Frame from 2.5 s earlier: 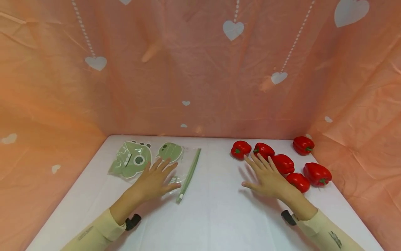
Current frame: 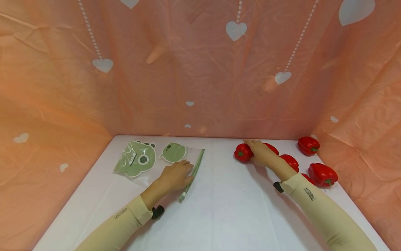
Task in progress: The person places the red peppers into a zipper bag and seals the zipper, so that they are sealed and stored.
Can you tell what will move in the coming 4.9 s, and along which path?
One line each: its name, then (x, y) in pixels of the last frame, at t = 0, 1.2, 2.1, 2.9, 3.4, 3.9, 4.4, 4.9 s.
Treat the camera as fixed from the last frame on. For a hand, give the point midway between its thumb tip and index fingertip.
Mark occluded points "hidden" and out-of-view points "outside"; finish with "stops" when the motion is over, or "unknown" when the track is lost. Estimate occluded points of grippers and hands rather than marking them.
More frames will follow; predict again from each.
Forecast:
red bell pepper: (243, 153) (228, 159) (210, 161) (206, 163) (206, 164) (205, 165) (199, 165) (195, 163)
left hand: (190, 172) (184, 174) (186, 175) (188, 170) (187, 167) (187, 164) stops
right hand: (245, 151) (229, 160) (214, 163) (210, 165) (211, 166) (210, 166) (205, 166) (200, 163)

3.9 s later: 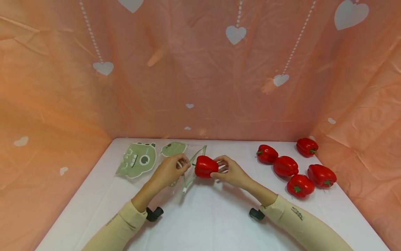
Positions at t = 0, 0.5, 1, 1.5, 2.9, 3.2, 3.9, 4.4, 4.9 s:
red bell pepper: (206, 167) (200, 167) (195, 164) (193, 163) (184, 170) stops
right hand: (210, 168) (205, 167) (201, 165) (199, 164) (206, 164) (215, 165) (240, 164) (259, 158) (273, 158)

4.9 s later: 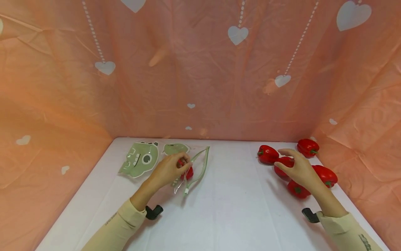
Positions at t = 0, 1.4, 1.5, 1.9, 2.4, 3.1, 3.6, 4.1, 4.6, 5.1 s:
red bell pepper: (285, 167) (286, 167) (286, 167) (282, 165) (269, 162) (250, 161) (236, 162) (224, 164) (212, 168) (207, 170)
right hand: (274, 158) (289, 167) (289, 167) (285, 166) (272, 163) (253, 160) (240, 162) (228, 164) (215, 168) (210, 169)

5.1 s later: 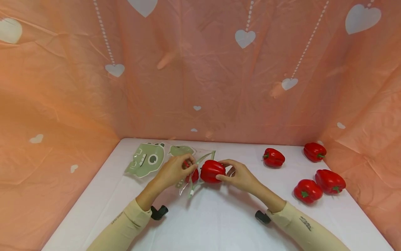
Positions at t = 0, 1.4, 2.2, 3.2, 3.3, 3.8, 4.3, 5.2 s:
red bell pepper: (212, 172) (200, 173) (195, 174) (191, 173) (191, 173) (194, 171) stops
right hand: (215, 171) (203, 174) (197, 175) (193, 174) (194, 174) (200, 174) (213, 172) (244, 164)

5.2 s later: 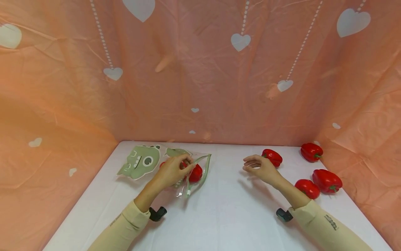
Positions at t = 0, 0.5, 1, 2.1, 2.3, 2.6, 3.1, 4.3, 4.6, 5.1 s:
red bell pepper: (272, 158) (272, 158) (272, 158) (271, 159) (271, 159) (271, 159) (270, 160) (250, 164) (242, 165) (227, 171)
right hand: (242, 165) (254, 157) (261, 152) (270, 155) (270, 156) (271, 158) (274, 160) (251, 165) (244, 167) (230, 173)

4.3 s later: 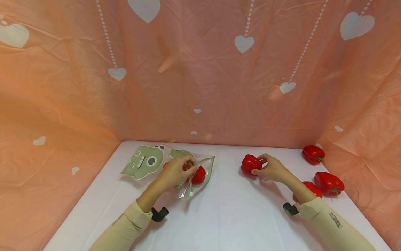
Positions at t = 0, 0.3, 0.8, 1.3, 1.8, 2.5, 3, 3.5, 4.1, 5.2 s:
red bell pepper: (252, 165) (244, 166) (230, 171) (219, 177) (214, 177) (206, 177) (204, 177) (202, 177) (201, 177) (198, 177)
right hand: (253, 167) (245, 168) (231, 174) (221, 178) (215, 178) (208, 176) (205, 176) (201, 175) (200, 176) (209, 178)

